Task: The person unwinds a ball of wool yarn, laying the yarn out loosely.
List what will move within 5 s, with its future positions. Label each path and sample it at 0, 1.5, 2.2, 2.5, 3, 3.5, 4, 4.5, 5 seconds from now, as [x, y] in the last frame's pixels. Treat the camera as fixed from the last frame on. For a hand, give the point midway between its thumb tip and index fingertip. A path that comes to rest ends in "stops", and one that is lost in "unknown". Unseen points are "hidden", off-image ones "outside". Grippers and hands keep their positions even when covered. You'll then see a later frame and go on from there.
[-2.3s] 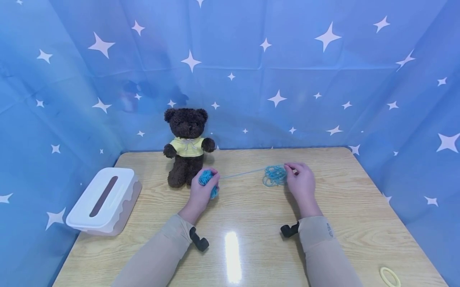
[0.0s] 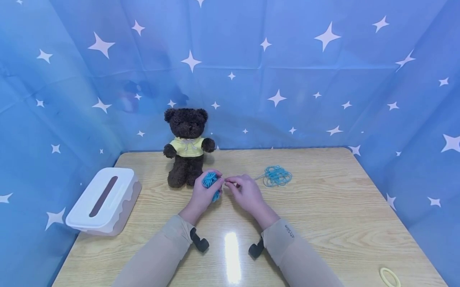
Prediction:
right hand: [231, 182] [292, 166] [285, 166] [249, 174] [238, 181] [259, 171] [287, 165] [299, 171] [277, 168]

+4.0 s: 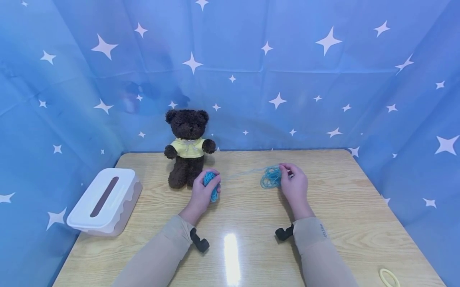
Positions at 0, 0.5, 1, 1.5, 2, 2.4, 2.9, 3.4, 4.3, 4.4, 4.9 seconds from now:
right hand: [287, 166] [299, 172] [277, 169] [233, 185] [245, 180] [269, 168] [287, 167] [295, 174] [240, 180] [238, 182] [246, 180]

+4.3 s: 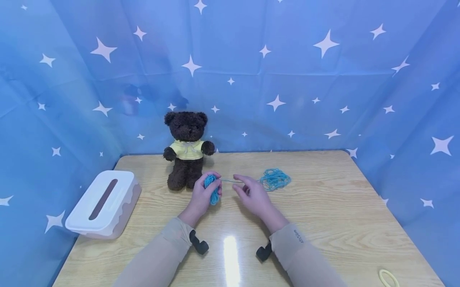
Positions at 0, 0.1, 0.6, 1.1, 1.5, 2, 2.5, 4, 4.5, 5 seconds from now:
right hand: [239, 181] [237, 183] [245, 181] [273, 168] [290, 169] [294, 177] [279, 182] [235, 180] [269, 167] [290, 174]

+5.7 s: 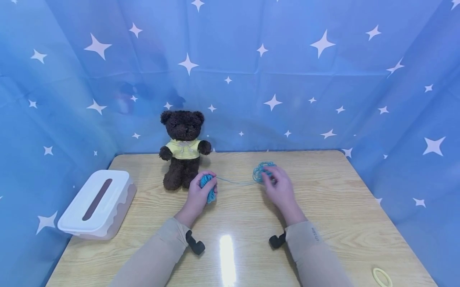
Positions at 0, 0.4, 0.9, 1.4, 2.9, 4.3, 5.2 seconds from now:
right hand: [269, 172] [232, 181] [241, 178] [274, 170] [232, 181] [281, 174] [284, 173]

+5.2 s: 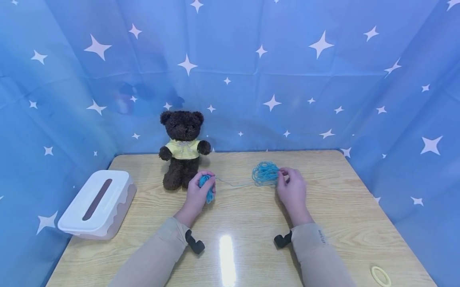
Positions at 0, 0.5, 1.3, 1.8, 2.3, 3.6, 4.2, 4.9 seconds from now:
right hand: [283, 172] [230, 182] [258, 174] [287, 172] [290, 176] [254, 179] [289, 175] [286, 175]

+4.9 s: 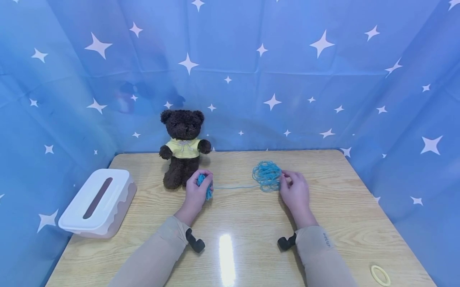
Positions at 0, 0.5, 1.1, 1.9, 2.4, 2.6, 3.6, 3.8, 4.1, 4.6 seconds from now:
right hand: [286, 174] [237, 188] [249, 182] [263, 177] [262, 180] [262, 179] [296, 178] [293, 182] [286, 177] [234, 186]

